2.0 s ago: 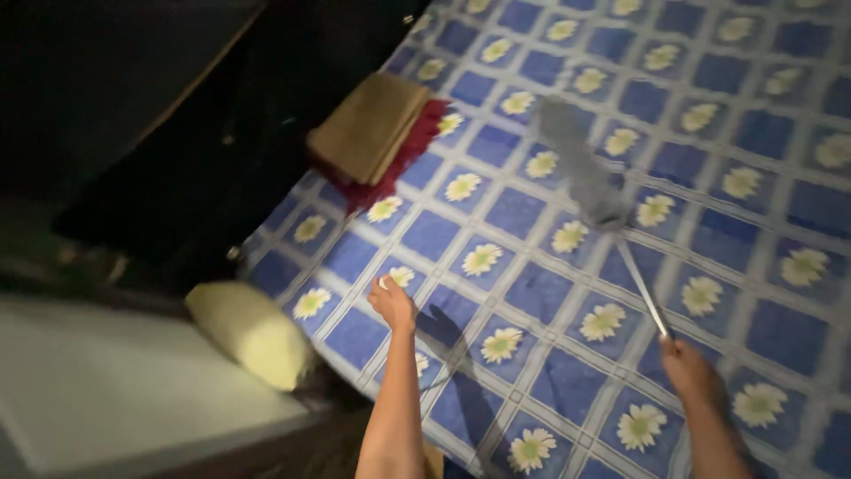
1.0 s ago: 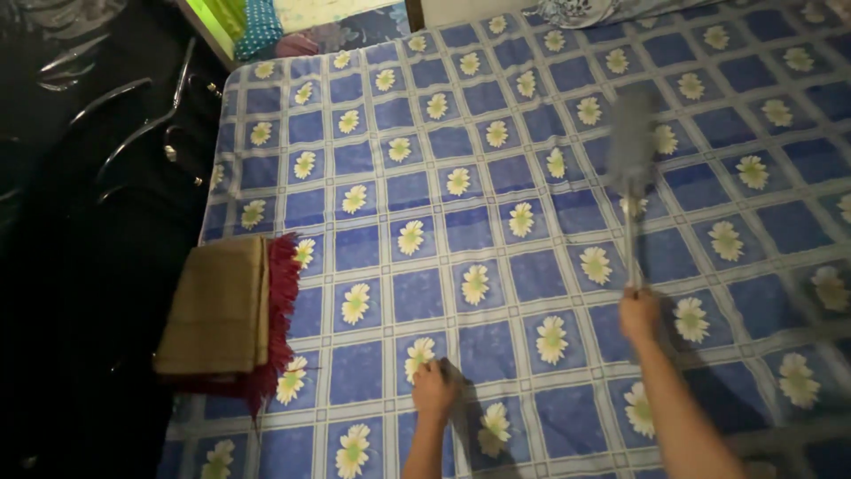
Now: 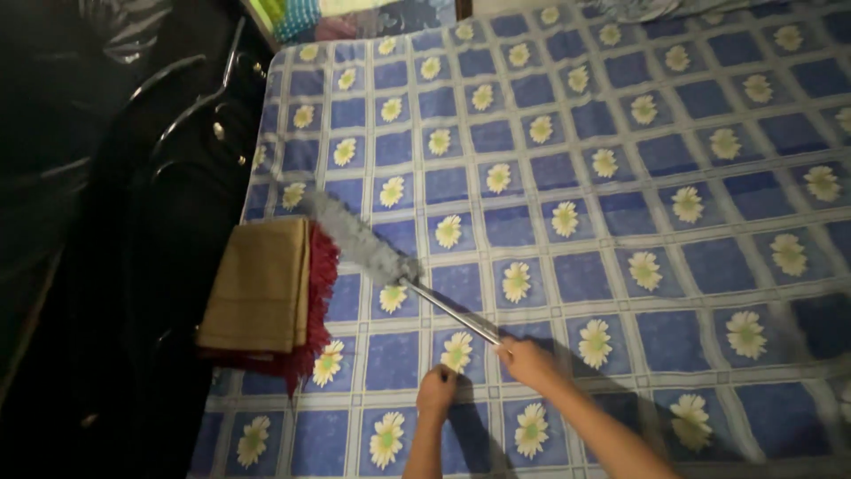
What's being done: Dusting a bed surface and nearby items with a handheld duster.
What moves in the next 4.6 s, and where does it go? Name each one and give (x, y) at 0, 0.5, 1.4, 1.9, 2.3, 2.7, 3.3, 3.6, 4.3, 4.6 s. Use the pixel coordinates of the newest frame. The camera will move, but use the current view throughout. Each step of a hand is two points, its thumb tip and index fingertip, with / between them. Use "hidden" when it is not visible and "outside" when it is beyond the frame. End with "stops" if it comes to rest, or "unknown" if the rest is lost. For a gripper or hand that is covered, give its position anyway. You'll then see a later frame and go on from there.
grey fluffy duster with metal handle: (398, 271) (553, 223) (827, 196) (615, 258) (602, 305) (770, 186) (568, 223) (824, 172) (574, 224) (826, 143)
left hand: (454, 370)/(451, 372) (518, 360)/(513, 355) (665, 383)/(653, 368) (658, 371)/(645, 378) (621, 358)/(607, 355) (626, 341)/(606, 318) (645, 309)/(614, 284) stops
right hand: (497, 344)/(504, 345) (605, 338)/(607, 344) outside/(838, 330) (764, 343)/(769, 351) (767, 370)/(766, 370) (807, 299)/(803, 315) (673, 333)/(680, 337) (799, 288)/(791, 301) (687, 325)/(693, 323) (833, 267)/(820, 277)

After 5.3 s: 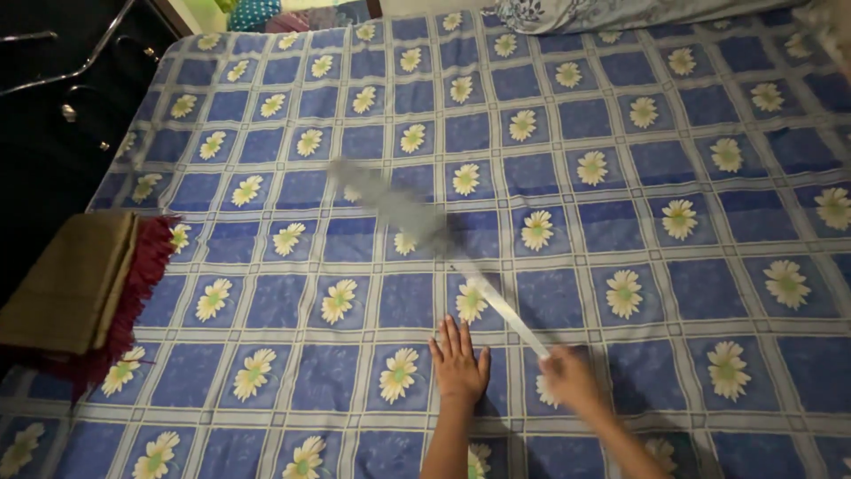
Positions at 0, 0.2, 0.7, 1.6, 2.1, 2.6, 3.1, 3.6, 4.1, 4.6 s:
grey fluffy duster with metal handle: (437, 243) (623, 192) (457, 198) (629, 197) (405, 247) (758, 226) (578, 186) (849, 240) (450, 244) (760, 206)
left hand: (487, 348)/(460, 318) (488, 347)/(461, 318) (485, 347)/(458, 318) (488, 349)/(461, 321) (486, 350)/(459, 320) (488, 350)/(462, 321) (485, 347)/(459, 318) (487, 346)/(461, 316) (515, 341)/(495, 309) (532, 349)/(491, 308)
right hand: (541, 363)/(543, 366) (639, 336)/(636, 333) (530, 351)/(537, 347) (643, 340)/(664, 341) (510, 371)/(526, 363) (730, 362)/(713, 388) (637, 343)/(645, 354) (785, 399)/(763, 427) (552, 377)/(559, 380) (730, 349)/(719, 383)

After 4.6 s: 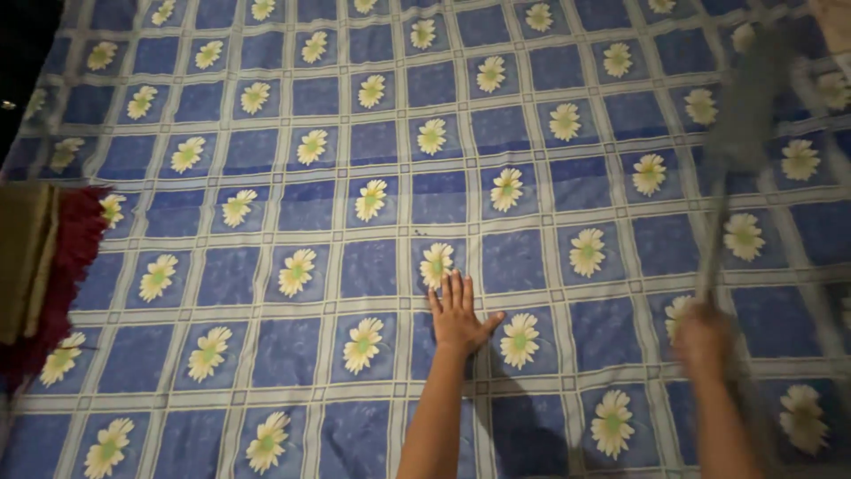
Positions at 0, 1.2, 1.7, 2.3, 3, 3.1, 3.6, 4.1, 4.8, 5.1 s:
grey fluffy duster with metal handle: (731, 157) (617, 124) (468, 174) (581, 134) (703, 169) (789, 181) (654, 90) (840, 160) outside (680, 145)
left hand: (504, 313)/(463, 275) (505, 315)/(465, 275) (502, 313)/(462, 275) (501, 311)/(463, 273) (502, 311)/(464, 274) (501, 310)/(464, 272) (548, 295)/(529, 254) (586, 291)/(561, 252) (579, 288)/(563, 251) (579, 292)/(561, 255)
right hand: (696, 301)/(684, 333) (616, 305)/(618, 321) (572, 307)/(578, 317) (591, 297)/(590, 318) (699, 310)/(693, 330) (732, 310)/(712, 346) (685, 244)/(687, 269) (812, 303)/(800, 325) (819, 438)/(798, 457) (653, 335)/(641, 347)

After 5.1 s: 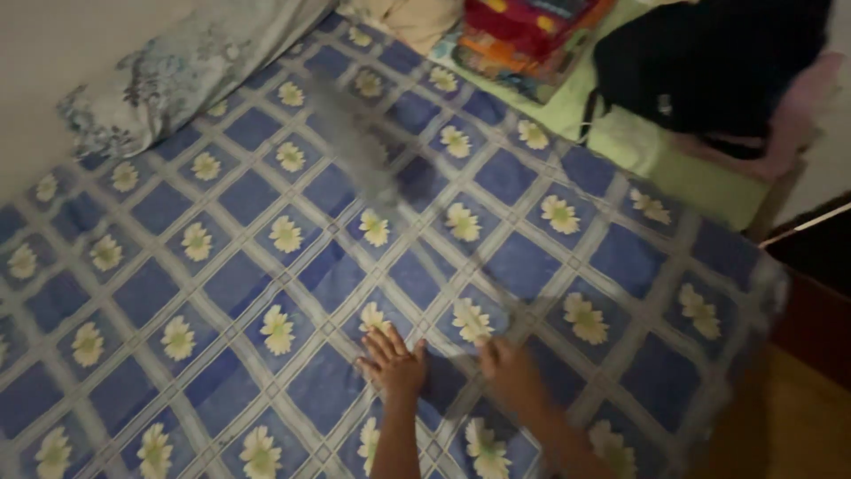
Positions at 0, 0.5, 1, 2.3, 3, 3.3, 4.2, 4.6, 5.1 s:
grey fluffy duster with metal handle: (384, 194) (401, 169) (290, 184) (443, 116) (199, 321) (156, 286) (36, 299) outside outside
left hand: (422, 340)/(386, 323) (431, 333)/(392, 319) (432, 334)/(395, 321) (424, 333)/(384, 314) outside outside outside outside outside
right hand: (481, 342)/(485, 353) (504, 260)/(514, 265) (425, 228)/(445, 230) (519, 223)/(526, 238) (363, 345)/(391, 345) (267, 355)/(292, 356) (134, 361)/(162, 381) outside outside

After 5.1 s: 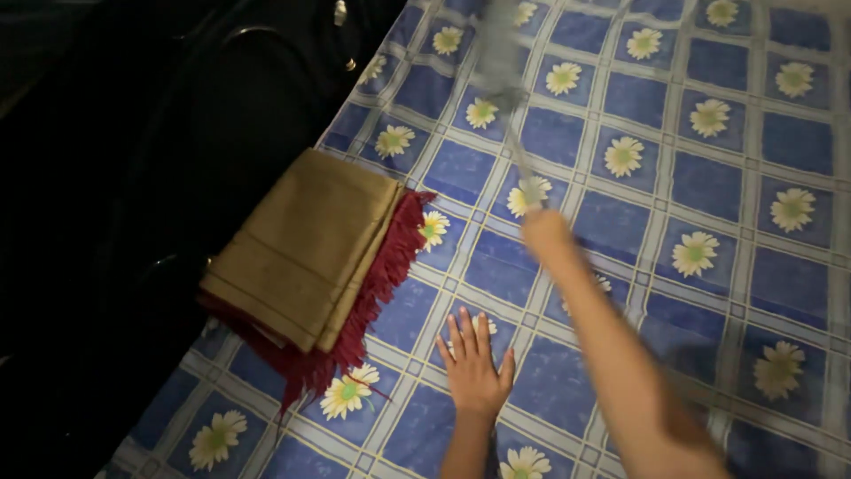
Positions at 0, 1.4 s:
grey fluffy duster with metal handle: (503, 96) (572, 185)
right hand: (529, 209)/(533, 225) (578, 331)/(575, 360)

